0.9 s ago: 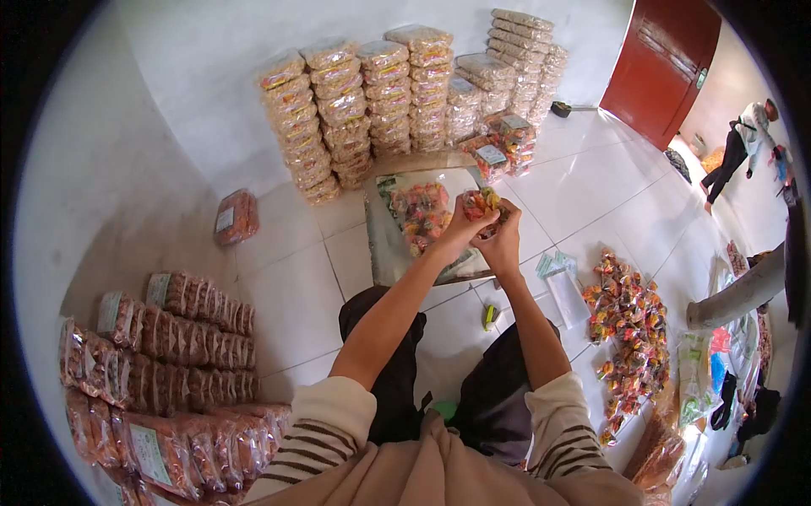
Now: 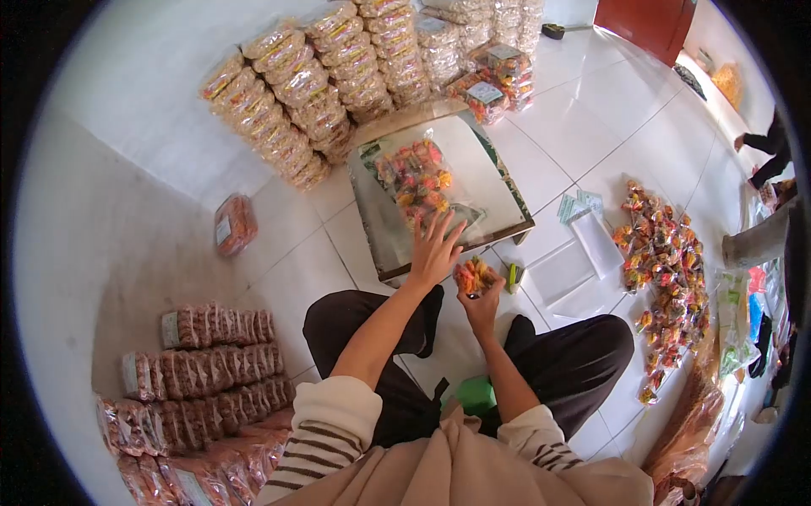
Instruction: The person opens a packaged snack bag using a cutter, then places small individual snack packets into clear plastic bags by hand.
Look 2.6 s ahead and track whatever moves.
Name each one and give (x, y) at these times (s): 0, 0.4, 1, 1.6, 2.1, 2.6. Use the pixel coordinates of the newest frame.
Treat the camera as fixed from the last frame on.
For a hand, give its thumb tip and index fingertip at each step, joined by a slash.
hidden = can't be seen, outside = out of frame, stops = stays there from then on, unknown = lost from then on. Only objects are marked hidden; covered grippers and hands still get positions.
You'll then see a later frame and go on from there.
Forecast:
bunch of small colorful snack packets: (475, 277) (476, 278) (467, 218) stops
left hand: (451, 247)/(463, 219) (444, 246)/(457, 219) (458, 225)/(464, 206) (452, 195)/(453, 185) stops
right hand: (461, 289)/(491, 268) (461, 289)/(492, 273) (453, 224)/(476, 215) (460, 218)/(488, 213) stops

